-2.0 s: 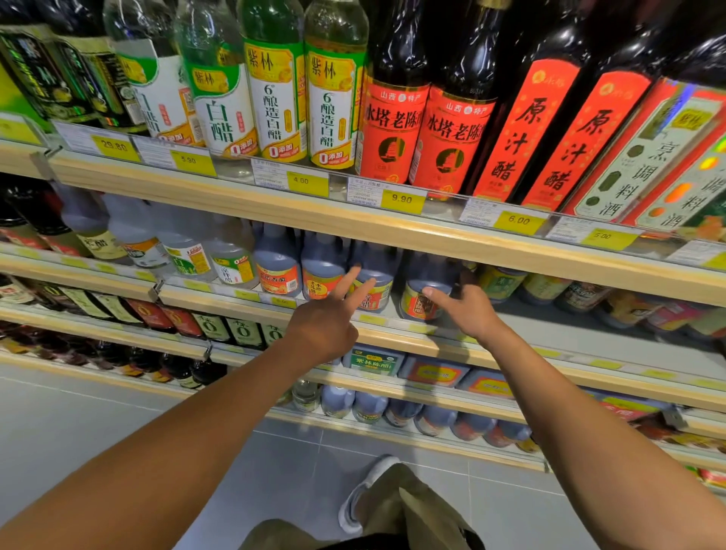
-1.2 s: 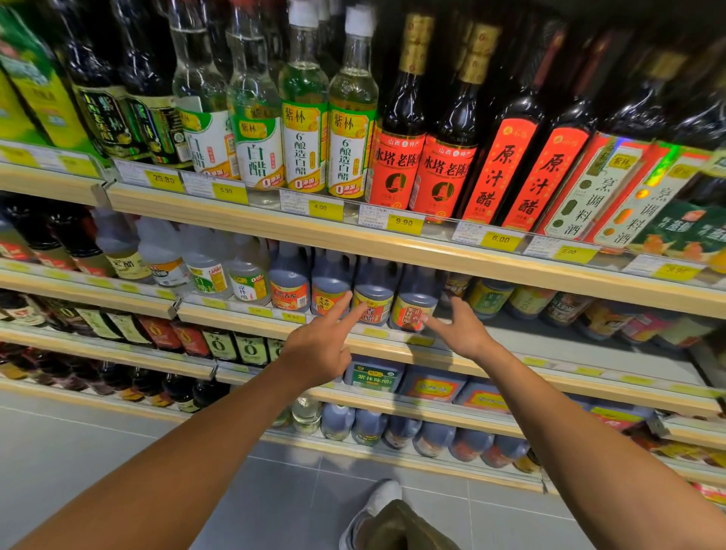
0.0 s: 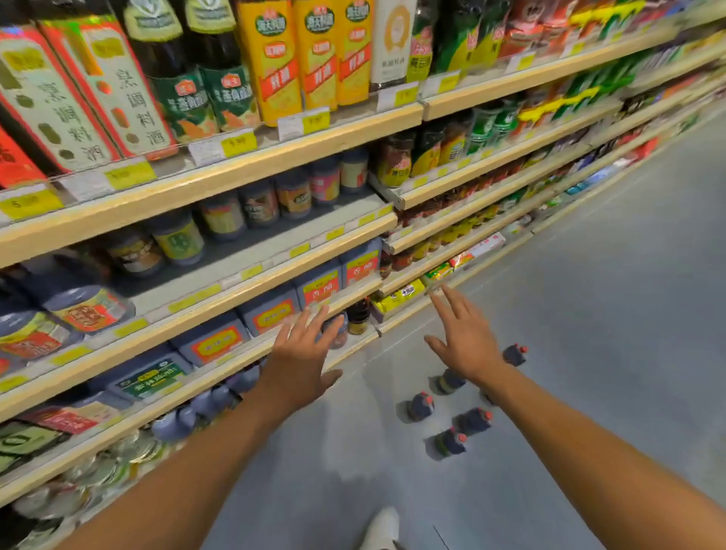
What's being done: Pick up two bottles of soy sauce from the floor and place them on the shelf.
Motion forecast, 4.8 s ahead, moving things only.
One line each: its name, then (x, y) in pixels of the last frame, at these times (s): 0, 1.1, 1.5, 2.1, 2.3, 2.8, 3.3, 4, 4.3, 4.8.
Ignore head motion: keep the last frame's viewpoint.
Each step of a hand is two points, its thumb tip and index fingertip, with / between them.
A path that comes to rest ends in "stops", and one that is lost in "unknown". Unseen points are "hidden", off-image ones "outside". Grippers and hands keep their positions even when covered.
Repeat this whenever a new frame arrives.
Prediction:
soy sauce jug with brown label: (420, 406) (420, 406) (420, 406) (420, 406) (419, 406) (433, 387) (472, 320) (500, 226) (458, 227) (294, 286)
soy sauce jug with green and yellow label: (450, 442) (450, 442) (450, 442) (453, 442) (452, 442) (466, 428) (539, 362) (596, 245) (550, 223) (400, 242)
left hand: (340, 382)/(337, 324) (425, 391)/(443, 367) (421, 409)/(426, 383) (425, 419)/(425, 390) (424, 418)/(423, 395) (440, 399)/(438, 376) (484, 335)/(478, 306) (525, 233)/(503, 200) (496, 235)/(461, 203) (332, 295)/(283, 269)
right hand: (424, 338)/(434, 294) (488, 436)/(504, 428) (456, 449)/(476, 447) (441, 439)/(464, 437) (445, 433)/(458, 438) (455, 420)/(471, 424) (517, 356)/(543, 359) (574, 258)/(592, 243) (534, 244)/(546, 219) (393, 266)/(393, 240)

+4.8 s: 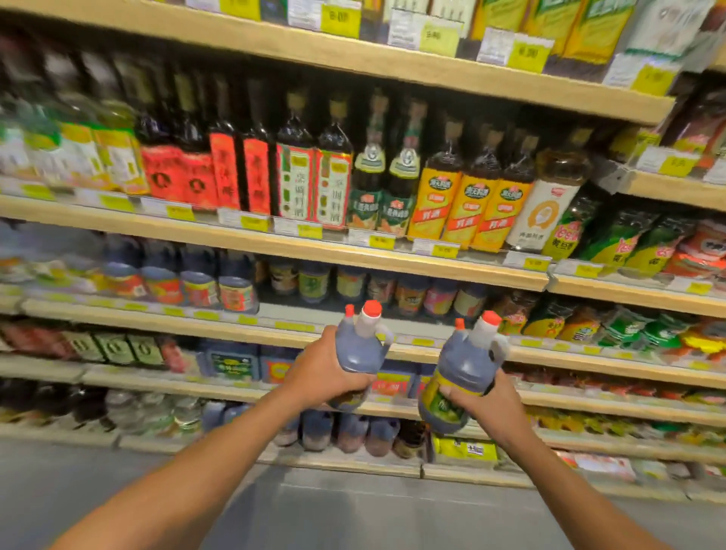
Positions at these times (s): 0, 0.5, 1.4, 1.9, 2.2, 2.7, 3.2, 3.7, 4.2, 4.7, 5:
soy sauce jug with brown label: (357, 356) (227, 332) (194, 301) (216, 298) (217, 298) (221, 299) (262, 299) (270, 290) (275, 285) stops
soy sauce jug with green and yellow label: (462, 375) (338, 334) (306, 303) (314, 300) (321, 293) stops
left hand: (376, 378)/(355, 337) (247, 358)/(230, 320) (213, 325)/(197, 294) (235, 325)/(214, 295) (236, 319)/(216, 294) (243, 314)/(218, 293) (280, 317)/(258, 294) (278, 302)/(265, 292) (260, 310)/(269, 292) (259, 310)/(265, 287) (253, 331)/(265, 302)
right hand: (444, 391)/(456, 370) (320, 343)/(333, 329) (292, 317)/(309, 288) (302, 316)/(310, 300) (313, 302)/(330, 304) (298, 319)/(306, 314) (260, 320)/(274, 284) (276, 308)/(284, 288) (269, 302)/(279, 294) (263, 298)/(280, 304) (257, 300)/(272, 301)

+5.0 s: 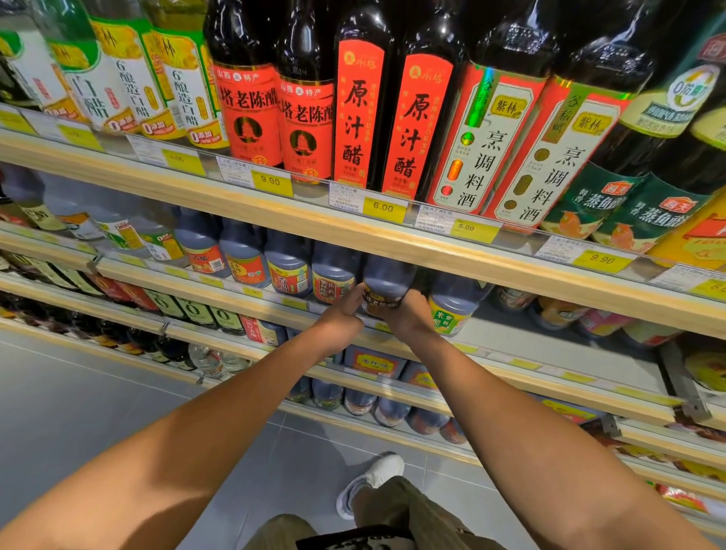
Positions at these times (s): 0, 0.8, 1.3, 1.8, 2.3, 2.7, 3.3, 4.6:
soy sauce jug with green and yellow label: (454, 304) (454, 304) (451, 305) (426, 299) stops
left hand: (350, 332)/(362, 290) (353, 324)/(356, 286) (355, 323)/(359, 283) (353, 322)/(358, 284) (357, 323)/(362, 281) (356, 326)/(354, 289) (384, 396)/(381, 329) outside
right hand: (362, 302)/(377, 300) (401, 312)/(401, 310) (440, 318)/(464, 320) (417, 316)/(432, 316) (420, 315)/(438, 305) (418, 327)/(447, 308) (462, 399)/(503, 348) outside

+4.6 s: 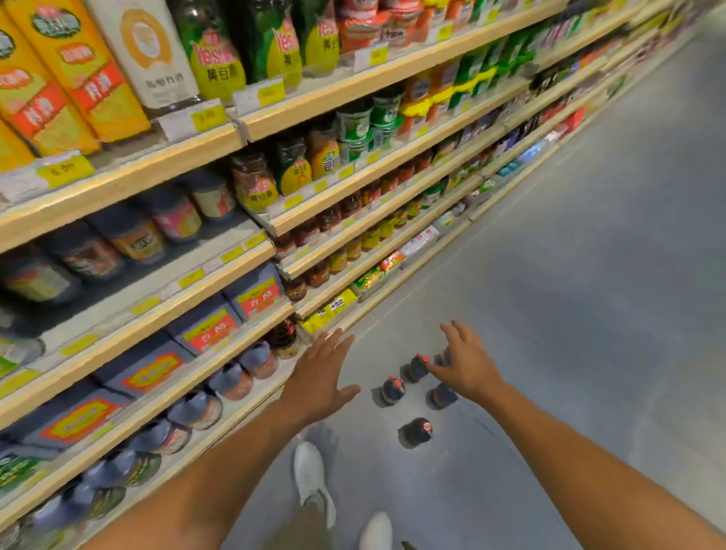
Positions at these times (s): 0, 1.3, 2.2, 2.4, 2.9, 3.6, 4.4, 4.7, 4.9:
soy sauce jug with yellow and orange label: (392, 390) (392, 390) (395, 382) (395, 369) (403, 291) (325, 251) outside outside outside
soy sauce jug with dark red label: (417, 431) (417, 431) (425, 421) (432, 410) (471, 344) (428, 251) (152, 309) (99, 316) (88, 304)
left hand: (360, 382)/(349, 331) (378, 401)/(372, 375) (399, 396)/(392, 379) (400, 385)/(394, 366) (411, 312)/(398, 290) (348, 273)/(321, 246) (52, 394)/outside outside outside
right hand: (427, 363)/(444, 325) (419, 444)/(444, 433) (412, 423)/(428, 419) (418, 412)/(436, 408) (453, 354)/(476, 342) (419, 271)/(431, 247) (146, 332)/(156, 294) (85, 347)/(108, 301) (80, 342)/(101, 292)

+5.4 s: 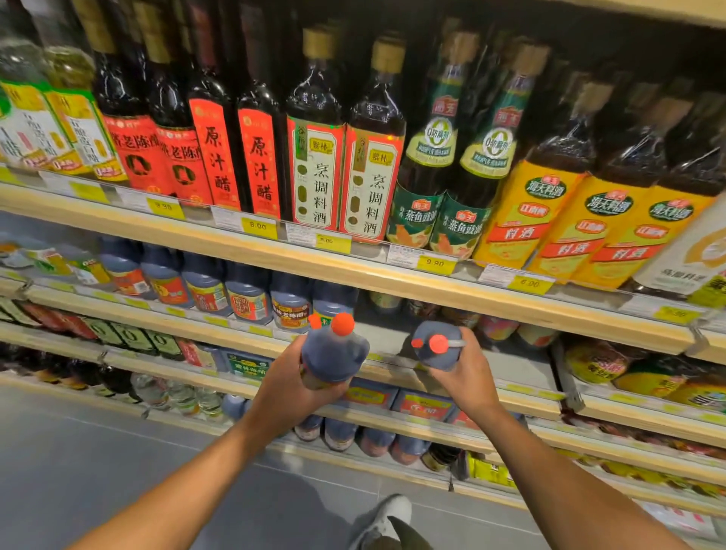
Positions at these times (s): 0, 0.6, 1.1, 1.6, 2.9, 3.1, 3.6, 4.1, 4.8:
soy sauce jug with yellow and orange label: (334, 352) (332, 349) (332, 346) (363, 355) (387, 321) (384, 322) stops
soy sauce jug with dark red label: (436, 345) (444, 333) (444, 334) (449, 330) (449, 330) (449, 330) (449, 330) (449, 330) (444, 334)
left hand: (350, 382)/(331, 342) (352, 379)/(332, 338) (351, 379)/(328, 335) (370, 394)/(357, 345) (365, 353)/(376, 335) (357, 349)/(362, 332) (324, 342)/(334, 297) (307, 351)/(338, 301) (352, 337)/(370, 303)
right hand: (417, 359)/(444, 330) (428, 343)/(442, 344) (437, 353)/(469, 337) (350, 385)/(368, 336) (380, 333)/(396, 316) (378, 324)/(397, 323) (374, 318)/(390, 329) (371, 320)/(386, 331) (446, 333)/(474, 340)

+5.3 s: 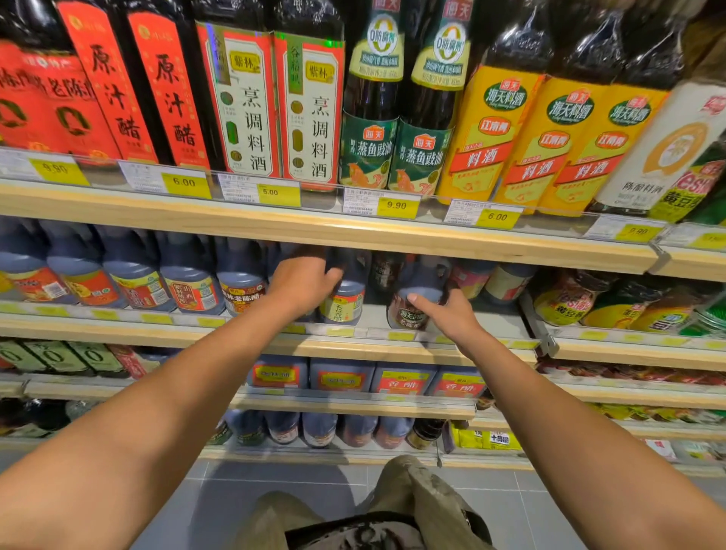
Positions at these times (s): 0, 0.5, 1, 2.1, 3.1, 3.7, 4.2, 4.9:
soy sauce jug with green and yellow label: (290, 272) (295, 294) (290, 272) (292, 283) (292, 283) hidden hidden hidden
soy sauce jug with dark red label: (417, 294) (417, 292) (416, 293) (387, 297) (387, 297) (387, 297) hidden hidden
left hand: (338, 265)/(316, 288) (355, 257)/(334, 239) (326, 288)/(320, 273) (298, 349)/(324, 313) (550, 543)/(568, 466) outside outside outside
right hand: (410, 292)/(429, 297) (410, 293)/(429, 297) (412, 291)/(428, 297) (392, 305)/(422, 292) outside/(709, 500) outside outside outside

